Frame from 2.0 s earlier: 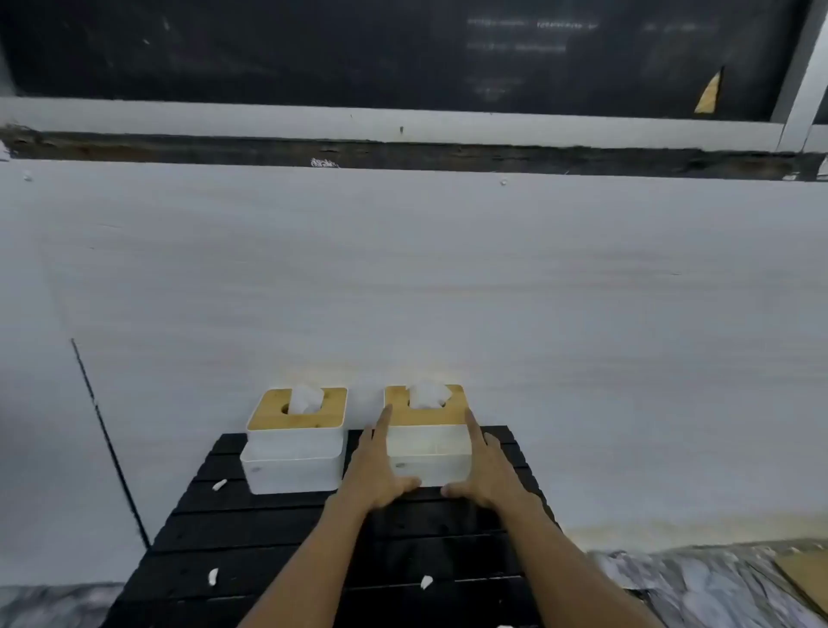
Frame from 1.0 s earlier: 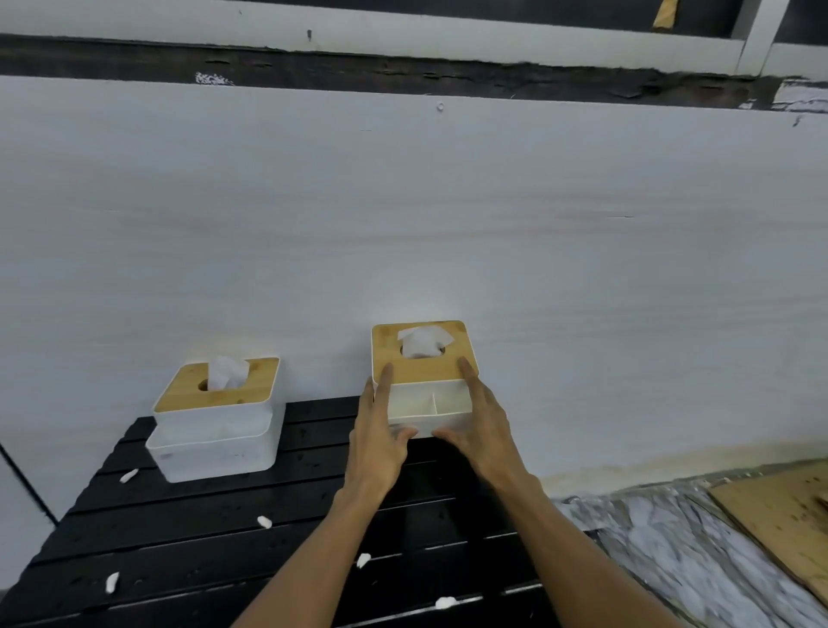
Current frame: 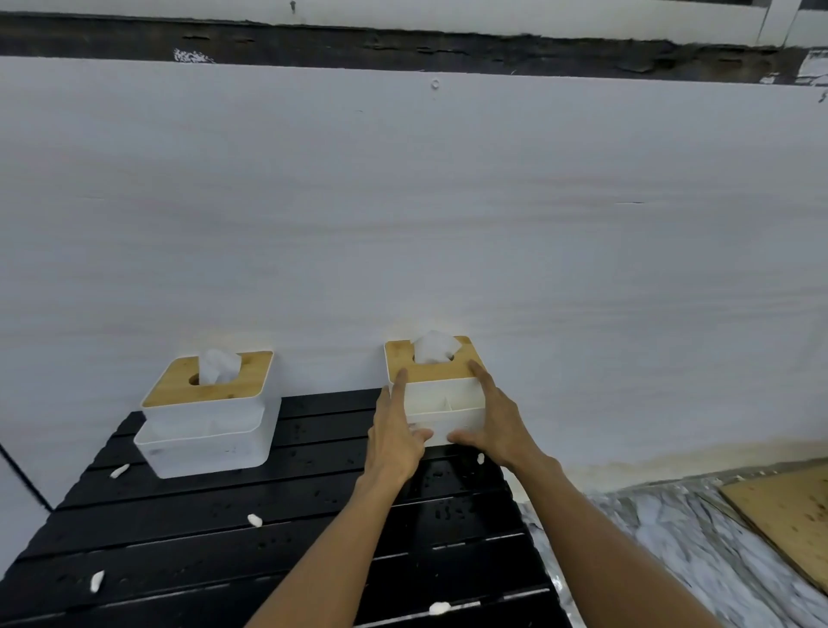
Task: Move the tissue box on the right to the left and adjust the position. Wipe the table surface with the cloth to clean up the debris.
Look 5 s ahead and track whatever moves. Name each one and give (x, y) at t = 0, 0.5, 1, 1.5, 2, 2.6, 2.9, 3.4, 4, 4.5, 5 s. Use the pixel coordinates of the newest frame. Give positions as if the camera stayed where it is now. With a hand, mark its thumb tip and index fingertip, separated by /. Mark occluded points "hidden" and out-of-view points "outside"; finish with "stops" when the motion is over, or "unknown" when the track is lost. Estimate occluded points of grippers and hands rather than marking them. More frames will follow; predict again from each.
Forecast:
white tissue box with wooden lid: (210, 413) (210, 413) (211, 406) (231, 385) (310, 388) (307, 402) stops
grey-green cloth: hidden hidden hidden hidden hidden hidden hidden hidden outside outside (499, 593)
left hand: (430, 432)/(402, 370) (272, 419)/(222, 365) (191, 465)/(160, 391) (216, 449)/(169, 380) (294, 451)/(257, 381) (298, 447)/(261, 388) (300, 444)/(265, 388) (264, 493)/(215, 429) outside outside outside
right hand: (446, 443)/(471, 369) (343, 422)/(391, 339) (198, 474)/(247, 376) (233, 450)/(263, 365) (314, 453)/(347, 371) (312, 453)/(345, 378) (314, 453)/(348, 379) (308, 495)/(351, 403) outside outside (474, 611)/(497, 550)

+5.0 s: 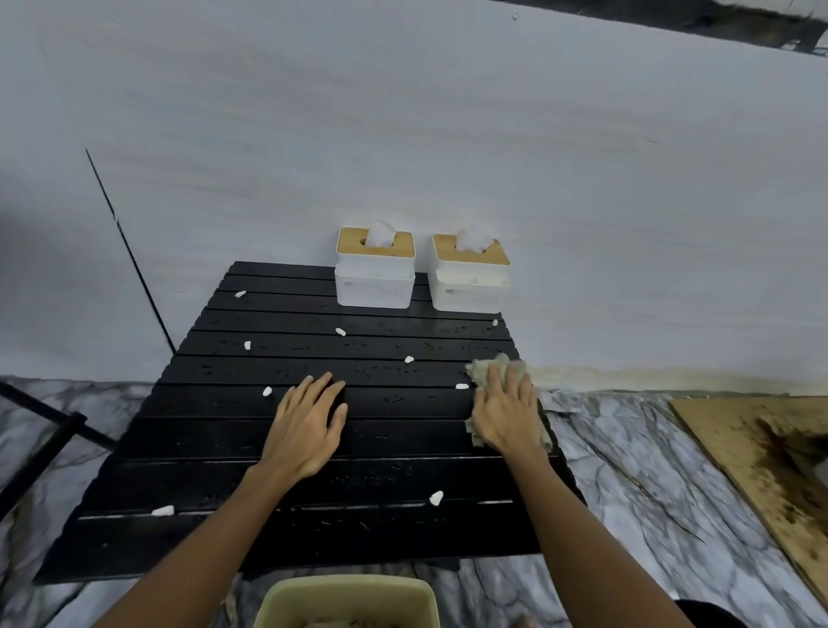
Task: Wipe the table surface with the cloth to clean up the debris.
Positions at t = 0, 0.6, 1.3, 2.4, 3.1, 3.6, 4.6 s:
grey-green cloth: (498, 385) (495, 360) (501, 341) (408, 323) (397, 317) (376, 317) (384, 336)
small white debris piece: (462, 386) (458, 391) (417, 390) (417, 390) (417, 390) hidden hidden
left hand: (343, 409)/(339, 386) (342, 385)/(337, 367) (339, 361)/(327, 342) (337, 358)/(326, 340) (334, 359)/(324, 337) (329, 360)/(317, 337) (305, 375)/(299, 355)
right hand: (483, 388)/(500, 365) (483, 362)/(502, 344) (504, 351)/(520, 330) (408, 332)/(406, 314) (397, 327)/(402, 309) (387, 320)/(377, 312) (391, 353)/(378, 335)

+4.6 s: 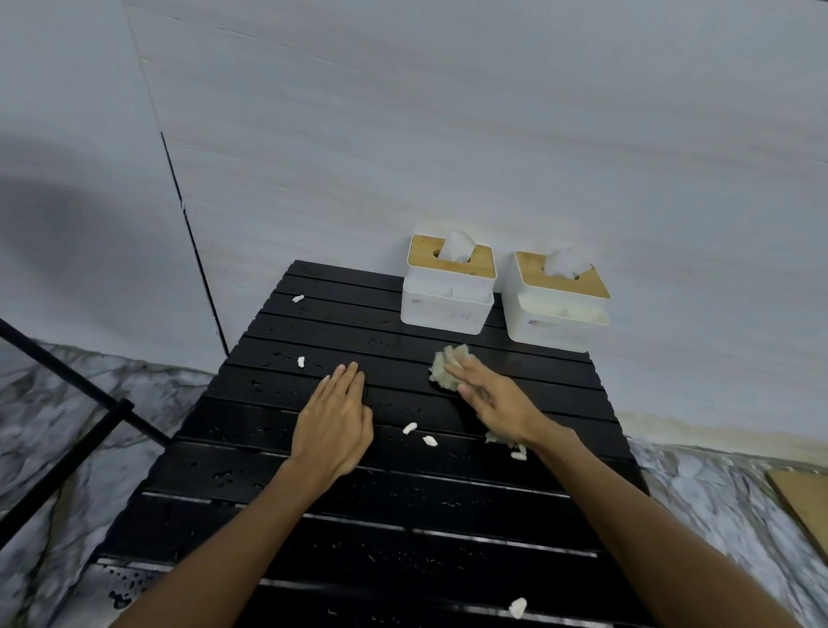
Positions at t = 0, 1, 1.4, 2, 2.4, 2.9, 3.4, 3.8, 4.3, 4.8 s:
cream tissue box with wooden lid: (555, 300) (555, 300) (555, 300) (554, 301) (562, 275) (560, 236) (572, 229) (576, 269) (561, 304) (555, 302)
grey-green cloth: (453, 369) (465, 434) (559, 389) (560, 385) (560, 380) (535, 313) (502, 299) (511, 364) (544, 411) (543, 411)
left hand: (363, 409)/(356, 380) (386, 396)/(389, 360) (509, 364)/(531, 328) (520, 340)/(544, 326) (539, 309)/(559, 294) (524, 268)/(543, 253) (527, 263)/(551, 248) (543, 304)/(565, 290) (528, 334)/(547, 321) (525, 336)/(541, 314)
right hand: (460, 391)/(446, 366) (487, 444)/(467, 430) (552, 393)/(558, 375) (541, 395)/(556, 367) (552, 394)/(559, 364) (538, 318)/(547, 311) (489, 315)/(482, 307) (515, 385)/(509, 355) (545, 436)/(535, 397) (540, 438)/(533, 399)

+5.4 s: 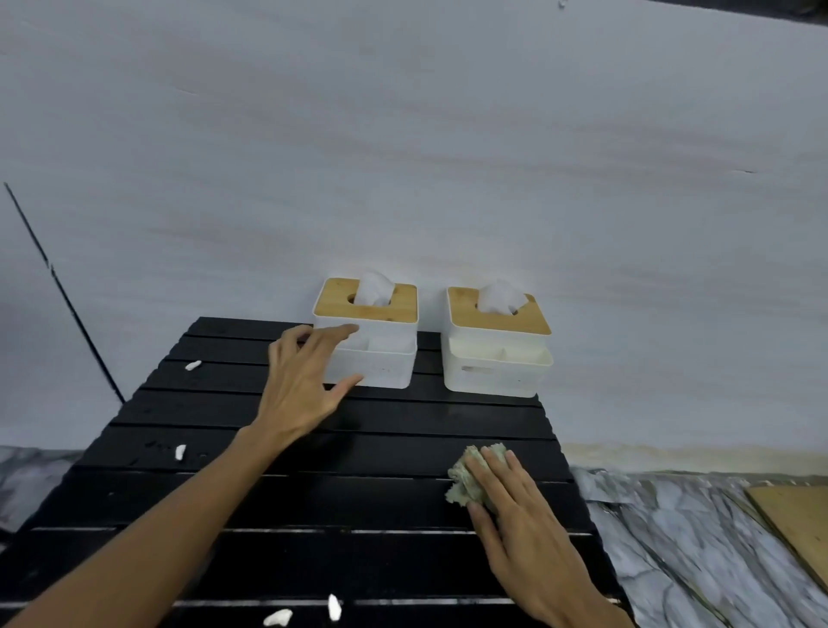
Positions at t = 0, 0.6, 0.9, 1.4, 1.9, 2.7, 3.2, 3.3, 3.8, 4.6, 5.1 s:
white tissue box with wooden lid: (366, 331) (360, 330) (342, 317) (289, 258) (249, 255) (352, 333) stops
grey-green cloth: (474, 475) (437, 450) (393, 396) (294, 359) (359, 341) (297, 482) (296, 481) (297, 480) (265, 425) (249, 345) (166, 353)
small white debris piece: (193, 365) (193, 365) (193, 365) (193, 365) (193, 365) (193, 365) (193, 365) (193, 365) (193, 365) (193, 365) (177, 374)
left hand: (362, 383)/(353, 332) (326, 370)/(336, 365) (302, 355)/(317, 350) (248, 295)/(260, 279) (207, 293)/(216, 273) (307, 372)/(320, 362) (315, 373)/(320, 362) (316, 373)/(320, 359) (157, 412)/(161, 382) (129, 430)/(119, 396) (123, 430)/(111, 388)
right hand: (475, 509)/(468, 452) (431, 472)/(433, 426) (396, 400)/(399, 386) (294, 374)/(293, 358) (359, 352)/(365, 350) (307, 509)/(285, 470) (301, 511)/(285, 467) (300, 510)/(286, 463) (265, 435)/(278, 396) (257, 349)/(263, 341) (174, 356)/(166, 345)

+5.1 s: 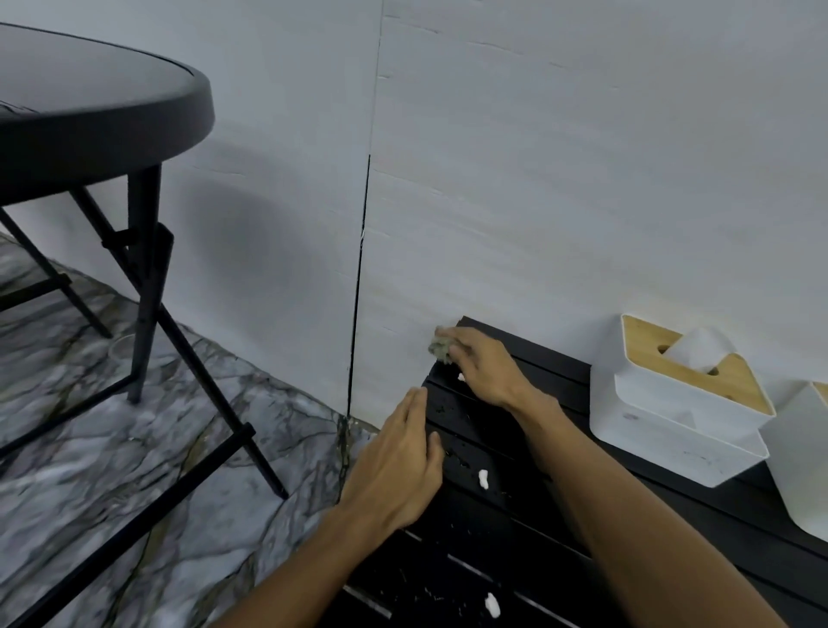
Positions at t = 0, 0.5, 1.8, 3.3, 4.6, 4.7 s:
grey-green cloth: (444, 347) (513, 378) (445, 558) outside outside outside
small white debris piece: (461, 377) (494, 451) hidden hidden hidden hidden
left hand: (437, 429)/(427, 379) (428, 491)/(417, 427) (372, 552)/(409, 491) outside/(420, 552) outside/(424, 595) outside/(426, 597)
right hand: (454, 354)/(443, 339) (524, 384)/(511, 367) (465, 562)/(433, 543) outside outside outside

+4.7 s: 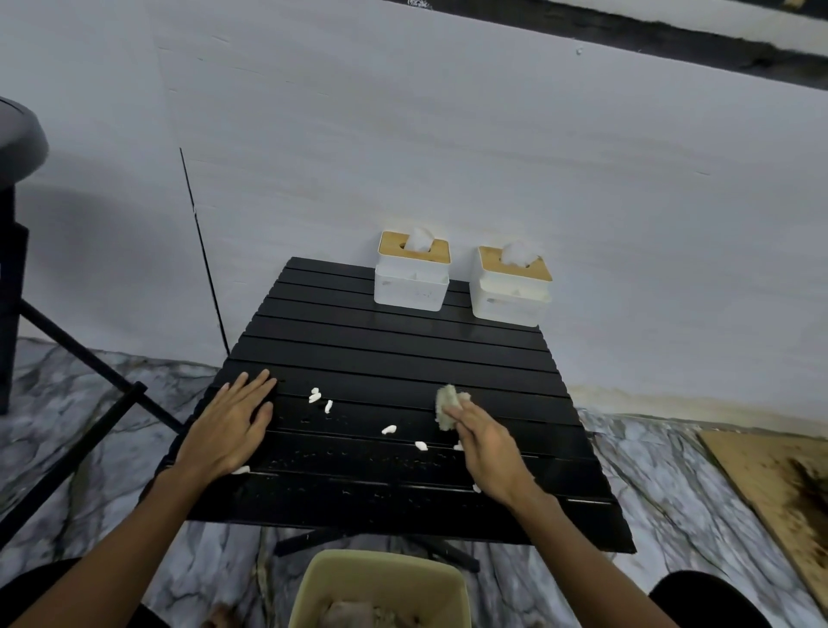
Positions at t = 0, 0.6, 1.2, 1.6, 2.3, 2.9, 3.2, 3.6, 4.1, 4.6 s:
grey-green cloth: (450, 407) (450, 431) (416, 399) (416, 374) (314, 414) (261, 373) (280, 342) (235, 361) (270, 380) (296, 358)
left hand: (269, 408)/(272, 380) (262, 406)/(272, 382) (261, 408)/(271, 384) (254, 404)/(269, 381) (258, 404)/(263, 381) (247, 404)/(248, 381) (239, 404)/(228, 373) (240, 403)/(209, 356) (242, 398)/(232, 366) (249, 353)/(253, 348)
right hand: (460, 431)/(444, 413) (455, 464)/(453, 423) (418, 422)/(415, 388) (428, 380)/(415, 367) (334, 408)/(312, 404) (269, 386)/(256, 359) (295, 348)/(292, 333) (245, 370)/(236, 353) (282, 409)/(297, 380) (331, 354)/(332, 360)

